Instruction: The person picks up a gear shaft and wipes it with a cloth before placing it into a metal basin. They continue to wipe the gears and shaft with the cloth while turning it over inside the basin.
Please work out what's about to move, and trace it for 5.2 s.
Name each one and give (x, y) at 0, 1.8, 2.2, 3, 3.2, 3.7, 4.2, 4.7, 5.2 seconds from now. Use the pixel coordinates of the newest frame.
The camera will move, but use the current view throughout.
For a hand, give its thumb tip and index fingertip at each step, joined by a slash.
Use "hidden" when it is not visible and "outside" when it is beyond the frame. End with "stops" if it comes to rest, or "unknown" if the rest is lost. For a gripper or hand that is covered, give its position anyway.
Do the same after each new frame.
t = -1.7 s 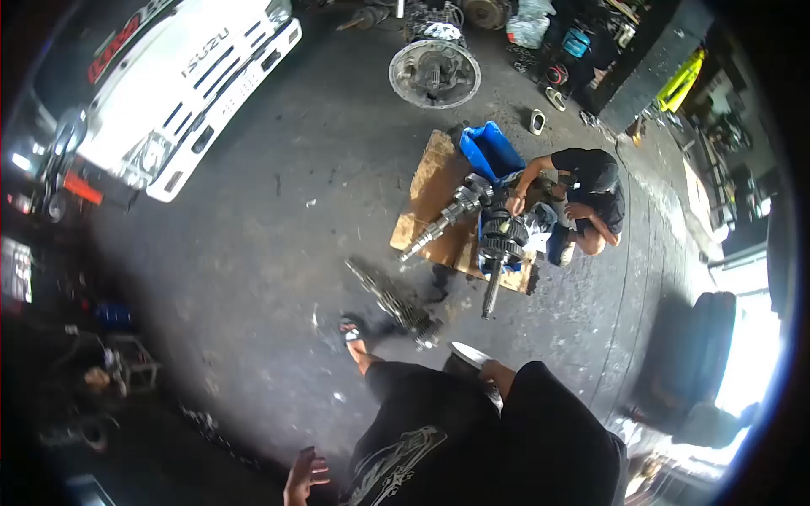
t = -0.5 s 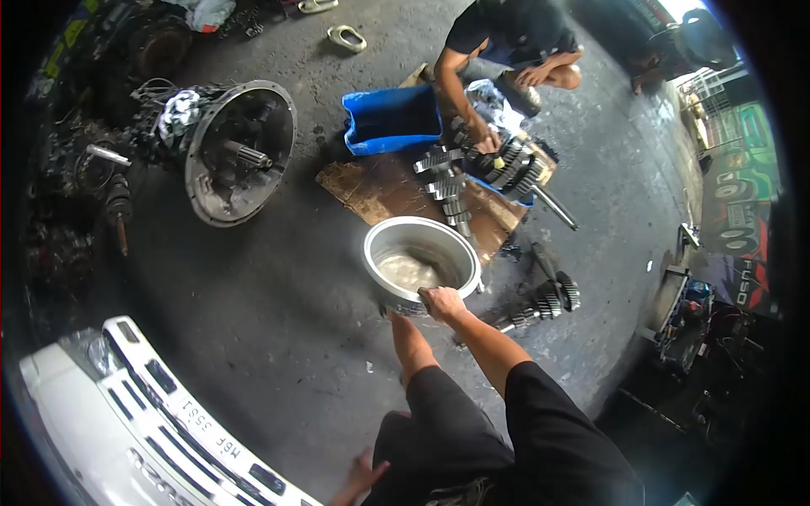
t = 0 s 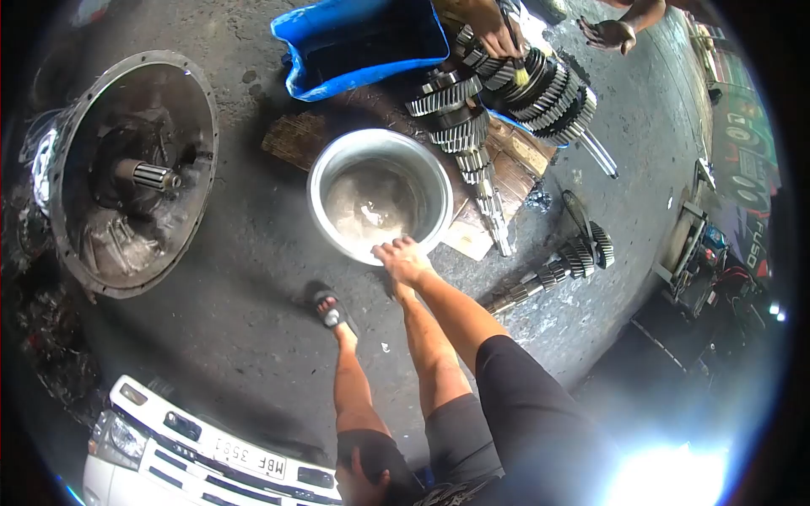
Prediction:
black rubber drive belt: (576, 215) (576, 215) (576, 215) (576, 215) (575, 216) (573, 218) (571, 221) (570, 221) (580, 258)

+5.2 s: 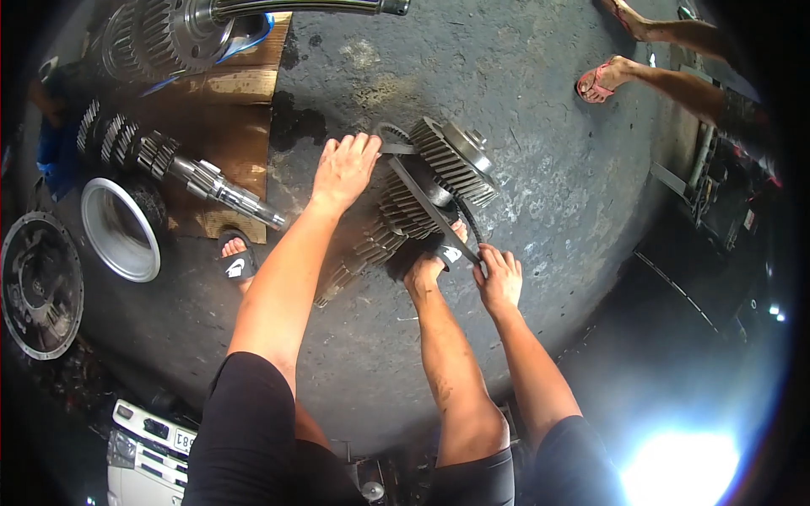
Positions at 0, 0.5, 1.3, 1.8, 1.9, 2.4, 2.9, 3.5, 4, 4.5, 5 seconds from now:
black rubber drive belt: (430, 196) (396, 154) (463, 207) (492, 184) (476, 185) (459, 209) (496, 320) (503, 455) (495, 382) (463, 330) (517, 283)
left hand: (376, 156)/(373, 141) (372, 152)/(371, 134) (366, 123)/(363, 115) (417, 75)/(408, 69) (363, 80)/(350, 83) (459, 53)/(443, 47) (282, 236)/(272, 228) (277, 324)/(280, 316) (214, 351)/(215, 346) (328, 339)/(307, 312) (343, 293)/(326, 274)
right hand: (477, 269)/(481, 253) (395, 205)/(412, 161) (526, 297)/(530, 295) (589, 199)/(581, 201) (555, 229)/(558, 234) (520, 268)/(520, 260) (558, 403)/(567, 401) outside (488, 422)/(496, 428) (443, 358)/(456, 361) (510, 268)/(515, 260)

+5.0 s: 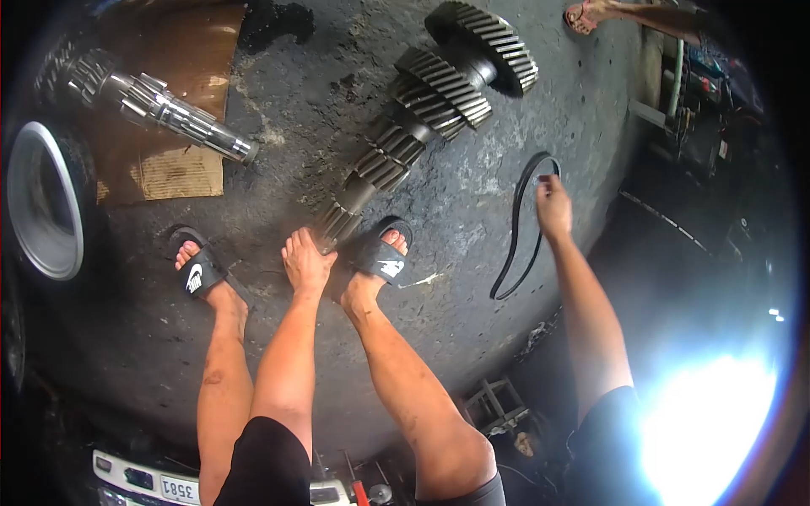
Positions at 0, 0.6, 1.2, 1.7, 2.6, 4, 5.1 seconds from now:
steel gear shaft with helical gears: (405, 139) (406, 134) (466, 118) (588, 56) outside (612, 3) (414, 232)
left hand: (332, 256)/(306, 232) (337, 269)/(311, 244) (409, 328)/(368, 305) (627, 306)/(555, 285) (728, 216)/(687, 253) unknown
right hand: (540, 186)/(542, 179) (389, 191)/(355, 183) (445, 198)/(402, 197) (545, 114)/(502, 141) outside (507, 7)/(502, 28) outside

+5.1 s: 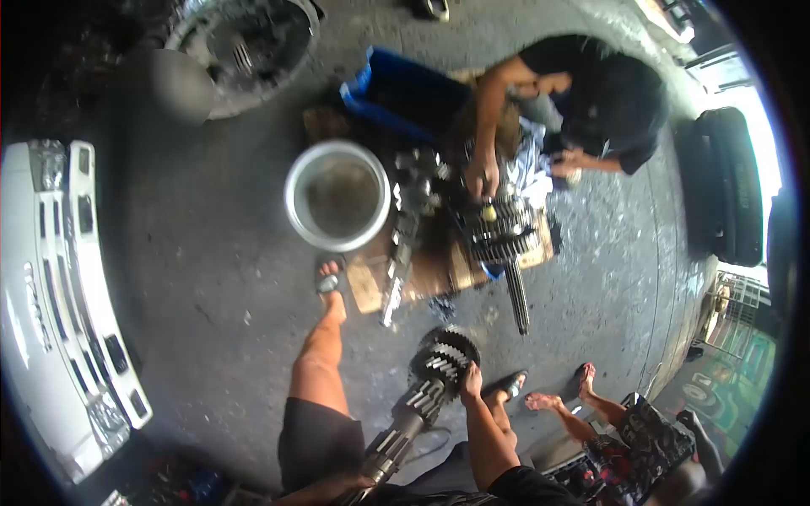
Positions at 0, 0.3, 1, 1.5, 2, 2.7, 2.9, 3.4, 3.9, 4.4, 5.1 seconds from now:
steel gear shaft with helical gears: (418, 407) (352, 388) (302, 290) (288, 229) (297, 215) (308, 194) (316, 183) (298, 191) (307, 173) (245, 180) (244, 189)
left hand: (369, 475)/(369, 486) (269, 466)/(282, 478) (176, 334)/(181, 356) (177, 271)/(177, 292) (218, 239)/(219, 262) (241, 203)/(250, 237) (253, 196)/(262, 230) (278, 211)/(283, 238) (254, 193)/(267, 204) (234, 154)/(287, 144) (266, 216)/(282, 206)
right hand: (472, 360)/(464, 365) (423, 340)/(414, 346) (385, 276)/(373, 283) (357, 214)/(348, 224) (360, 196)/(355, 207) (354, 194)/(364, 191) (354, 203)/(366, 187) (331, 391)/(355, 382) (239, 185)/(251, 166) (250, 165)/(260, 162) (293, 236)/(332, 214)

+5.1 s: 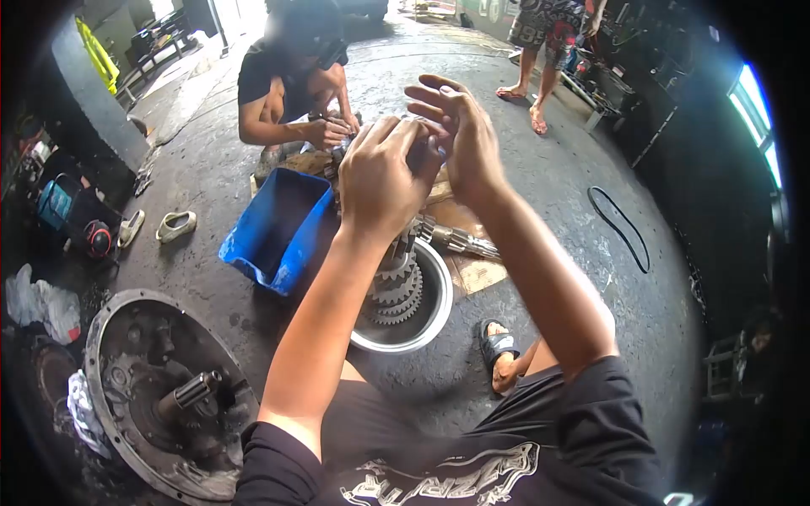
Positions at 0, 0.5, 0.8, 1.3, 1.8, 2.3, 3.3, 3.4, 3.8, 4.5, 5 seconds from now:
steel gear shaft with helical gears: (395, 247) (386, 247) (396, 245) (417, 234) (427, 230) (421, 235) (413, 242) (413, 241) (416, 238) (403, 221) (411, 240)
left hand: (435, 140)/(422, 117) (436, 139)/(423, 128) (428, 140)/(412, 133) (442, 128)/(402, 126) (430, 142)/(392, 137) (413, 149)/(380, 145) (427, 145)/(392, 140) (430, 145)/(395, 138) (420, 141)/(383, 139) (304, 240)/(293, 224) (382, 317)/(364, 306)
right hand: (450, 90)/(424, 79) (660, 251)/(663, 238) (591, 375)/(600, 362) (524, 332)/(539, 300) (538, 327)/(528, 306) (535, 288)/(533, 266) (505, 328)/(497, 303) (504, 335)/(496, 310) (483, 335)/(473, 311) (357, 217)/(369, 149) (379, 242)/(401, 174)

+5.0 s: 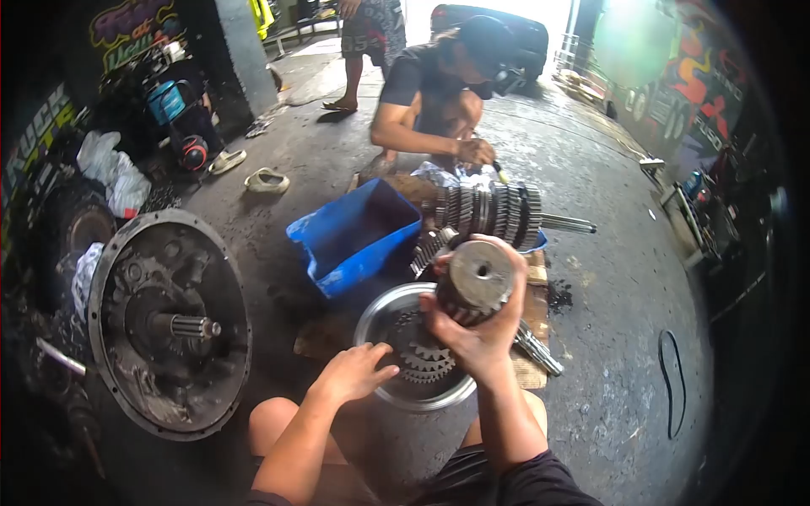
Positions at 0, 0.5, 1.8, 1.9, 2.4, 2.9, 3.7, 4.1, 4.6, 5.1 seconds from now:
steel gear shaft with helical gears: (453, 316) (424, 320) (453, 319) (451, 323) (464, 320) (478, 311) (470, 307) (465, 306) stops
left hand: (396, 369)/(387, 349) (391, 377)/(384, 356) (390, 367)/(379, 352) (377, 341)/(364, 327) (436, 367)/(443, 302) (443, 350)/(451, 275) (429, 350)/(420, 281) (455, 337)/(467, 257) (446, 353)/(460, 262) (451, 338)/(462, 244)
right hand: (420, 302)/(478, 240) (396, 298)/(449, 233) (413, 291)/(465, 230) (407, 299)/(458, 238) (405, 320)/(451, 248) (419, 308)/(467, 237) (415, 297)/(460, 231) (414, 292)/(456, 223) (414, 290)/(456, 225) (411, 288)/(456, 229)

